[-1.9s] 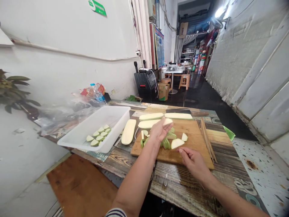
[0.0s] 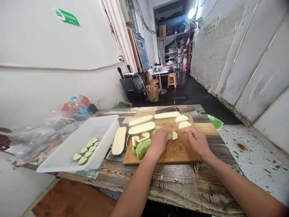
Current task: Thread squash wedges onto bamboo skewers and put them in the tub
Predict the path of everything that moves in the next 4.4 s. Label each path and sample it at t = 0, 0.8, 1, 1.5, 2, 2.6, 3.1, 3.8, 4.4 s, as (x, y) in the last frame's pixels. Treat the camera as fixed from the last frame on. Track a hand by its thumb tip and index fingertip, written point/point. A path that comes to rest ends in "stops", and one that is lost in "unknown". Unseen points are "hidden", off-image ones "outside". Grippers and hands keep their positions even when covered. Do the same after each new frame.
bamboo skewer with squash: (185, 125) (185, 125) (183, 126) (169, 143) (169, 143) (170, 143) (171, 143) (171, 142) (170, 140)
squash wedge: (182, 119) (182, 119) (181, 119) (164, 136) (164, 136) (164, 136) (165, 136) (166, 135) (166, 133)
squash wedge: hidden hidden (167, 134) (152, 123) (150, 122) (152, 123) (157, 124) stops
left hand: (168, 138)/(168, 136) (168, 138)/(170, 137) (168, 134)/(167, 133) (151, 122)/(151, 120) (149, 122)/(150, 121) (150, 122)/(151, 121) (155, 123)/(156, 123) stops
right hand: (186, 130)/(182, 133) (187, 130)/(182, 133) (186, 131)/(181, 134) (174, 148)/(172, 154) (173, 148)/(170, 152) (173, 148)/(171, 153) (173, 147)/(171, 152) (174, 148)/(173, 151) (172, 145)/(171, 149)

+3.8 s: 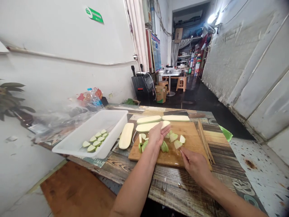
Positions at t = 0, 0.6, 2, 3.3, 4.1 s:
bamboo skewer with squash: (178, 145) (178, 144) (196, 129) (183, 136) (184, 136)
squash wedge: (173, 137) (174, 136) (193, 121) (180, 127) (178, 123)
squash wedge: (166, 125) (166, 124) (189, 115) (177, 121) (175, 117)
left hand: (163, 122)/(163, 122) (164, 123)/(164, 122) (176, 138)/(175, 138) (184, 129)/(185, 134) (183, 127)/(184, 131)
right hand: (181, 152)/(179, 155) (180, 149)/(177, 152) (197, 133)/(193, 135) (185, 141)/(180, 143) (184, 143)/(181, 146)

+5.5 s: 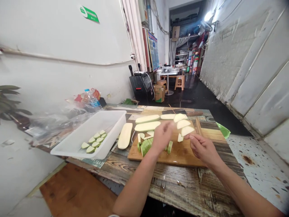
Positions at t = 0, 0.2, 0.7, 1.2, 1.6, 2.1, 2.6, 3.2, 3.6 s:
bamboo skewer with squash: (187, 131) (198, 128) (191, 128) (180, 143) (179, 144) stops
squash wedge: (183, 124) (193, 122) (186, 122) (174, 137) stops
squash wedge: (180, 118) (188, 114) (183, 117) (168, 132) stops
squash wedge: hidden hidden (171, 130) (150, 122) (151, 122) (154, 123) (155, 123) (159, 124) (160, 125)
left hand: (175, 125)/(176, 127) (181, 150)/(175, 145) (174, 129)/(173, 129) (150, 119)/(152, 119) (149, 120)/(149, 120) (151, 120)/(151, 120) (154, 121)/(153, 121) (158, 122)/(158, 122) (159, 122)/(159, 123)
right hand: (191, 137)/(187, 139) (201, 133)/(200, 137) (196, 135)/(192, 139) (185, 148)/(182, 153) (184, 149)/(181, 153) (183, 149)/(180, 153) (183, 150)/(180, 155) (181, 149)/(179, 155) (180, 149)/(178, 154)

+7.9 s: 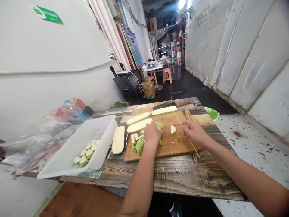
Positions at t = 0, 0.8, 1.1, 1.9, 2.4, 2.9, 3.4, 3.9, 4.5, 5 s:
bamboo skewer: (186, 134) (178, 139) (179, 138) (180, 142) (179, 142) (179, 143) (179, 142) (179, 143) (179, 145) (180, 142)
left hand: (160, 129)/(155, 124) (159, 132)/(156, 126) (157, 121)/(157, 117) (154, 120)/(153, 117) (154, 119)/(154, 116) (153, 119)/(153, 117) (153, 119)/(154, 117) (153, 119)/(154, 117) (158, 119)/(159, 119) (156, 117)/(159, 118)
right hand: (183, 128)/(179, 128) (176, 138)/(173, 137) (176, 136)/(172, 132) (175, 138)/(170, 136) (174, 138)/(169, 137) (174, 139)/(169, 137) (174, 139)/(169, 137) (174, 139)/(169, 137) (173, 139)/(170, 142) (173, 136)/(171, 138)

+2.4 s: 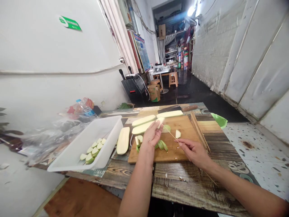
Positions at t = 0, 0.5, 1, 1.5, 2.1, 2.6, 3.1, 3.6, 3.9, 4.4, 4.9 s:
bamboo skewer: (184, 148) (184, 148) (184, 148) (184, 149) (185, 151) (186, 148) (183, 149) (186, 144) (183, 141) (190, 131) (188, 133)
squash wedge: (160, 122) (161, 122) (160, 123) (161, 124) (164, 125) (166, 123) (166, 126) (176, 130) (173, 128) (187, 126) (185, 128)
left hand: (160, 122)/(159, 120) (158, 122)/(159, 120) (159, 122)/(159, 121) (159, 122)/(159, 121) (164, 123)/(164, 123) (162, 121)/(164, 121) (165, 123)/(166, 122) (173, 125)/(176, 125) (173, 125)/(175, 125) (165, 130)/(165, 128) (167, 133)/(167, 133)
right hand: (179, 144)/(174, 142) (180, 144)/(174, 142) (179, 144)/(174, 142) (179, 144)/(174, 142) (178, 144)/(174, 147) (178, 141)/(176, 143) (178, 144)/(174, 147) (178, 135)/(174, 140) (178, 139)/(175, 143) (189, 130)/(185, 133) (186, 132)/(183, 135)

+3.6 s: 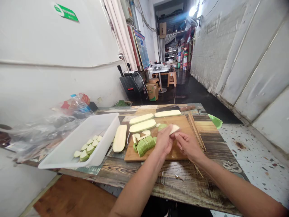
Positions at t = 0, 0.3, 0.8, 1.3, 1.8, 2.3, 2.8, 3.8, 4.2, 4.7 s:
bamboo skewer: (183, 143) (181, 140) (187, 130) (186, 132) (182, 136) (177, 144) stops
squash wedge: (174, 129) (171, 127) (185, 126) (183, 127) (179, 131) (173, 140) stops
squash wedge: hidden hidden hidden hidden hidden (153, 122) (152, 122) (153, 122) (157, 123) (159, 123)
left hand: (172, 124)/(174, 125) (171, 124)/(173, 125) (162, 129)/(163, 127) (164, 132)/(164, 132) unknown
right hand: (176, 135)/(172, 139) (176, 138)/(173, 142) (187, 130)/(182, 132) (184, 132)/(180, 134) (181, 137)/(177, 140) (177, 145)/(174, 149) (177, 146)/(174, 151) (177, 147)/(174, 152) (176, 146)/(173, 151) (176, 143)/(172, 148)

